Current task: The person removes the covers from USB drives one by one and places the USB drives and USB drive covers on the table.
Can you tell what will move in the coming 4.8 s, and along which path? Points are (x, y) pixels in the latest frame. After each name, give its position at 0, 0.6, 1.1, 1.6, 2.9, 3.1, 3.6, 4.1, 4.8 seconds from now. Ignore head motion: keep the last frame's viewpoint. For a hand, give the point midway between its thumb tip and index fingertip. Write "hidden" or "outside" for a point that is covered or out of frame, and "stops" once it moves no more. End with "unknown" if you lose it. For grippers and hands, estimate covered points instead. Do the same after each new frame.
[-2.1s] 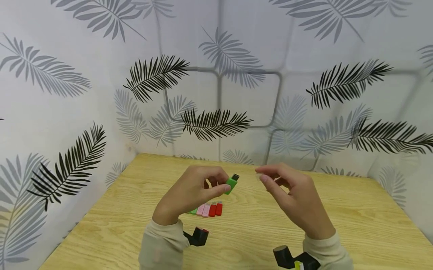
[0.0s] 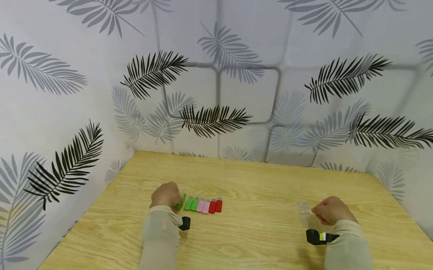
clear USB cap: (310, 211) (309, 220) (307, 221) (305, 221) (305, 221) (305, 221) (305, 221) hidden hidden
purple USB drive: hidden hidden hidden hidden (180, 183) (185, 168) (205, 166) (224, 180) (241, 194)
clear USB cap: hidden hidden hidden hidden (182, 177) (188, 164) (210, 162) (234, 177) (252, 194)
left hand: (184, 198) (184, 198) (184, 198) (181, 195) (183, 183) (188, 169) (206, 167) (225, 179) (241, 192)
right hand: (308, 206) (307, 212) (306, 212) (306, 206) (290, 186) (283, 182) (268, 173) (261, 178) (246, 194)

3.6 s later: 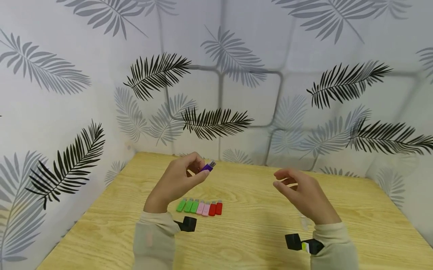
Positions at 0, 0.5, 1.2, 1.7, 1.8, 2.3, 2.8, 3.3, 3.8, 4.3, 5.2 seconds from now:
purple USB drive: (207, 168) (226, 182) (242, 196) (247, 184) (247, 185) (253, 184) (250, 186) (252, 185) (247, 185) (245, 185) (244, 188)
clear USB cap: (212, 164) (236, 179) (255, 196) (262, 181) (262, 181) hidden hidden hidden hidden hidden hidden
left hand: (208, 169) (227, 181) (243, 195) (254, 183) (254, 182) (256, 181) (254, 182) (253, 182) (250, 181) (248, 182) (249, 187)
right hand: (270, 176) (263, 180) (248, 197) (255, 183) (256, 184) (262, 182) (261, 184) (262, 180) (257, 184) (255, 183) (255, 187)

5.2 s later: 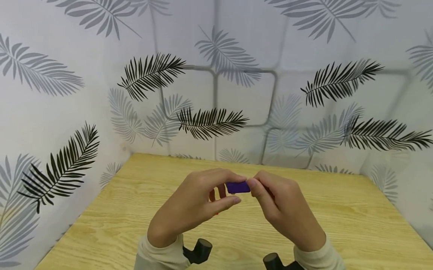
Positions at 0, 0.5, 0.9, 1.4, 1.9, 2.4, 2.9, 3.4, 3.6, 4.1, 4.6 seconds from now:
purple USB drive: (238, 187) (235, 189) (235, 191) (236, 190) (234, 189) (232, 185) (210, 175) (186, 171) (182, 175) (172, 190) (168, 204)
clear USB cap: hidden hidden hidden hidden hidden (247, 183) (258, 182) (294, 177) (304, 177) (308, 198) (313, 213)
left hand: (243, 186) (239, 189) (239, 190) (240, 190) (237, 188) (235, 186) (214, 175) (190, 172) (186, 175) (177, 185) (172, 197)
right hand: (249, 186) (247, 189) (248, 190) (249, 188) (243, 183) (245, 181) (255, 178) (287, 172) (297, 175) (301, 192) (306, 205)

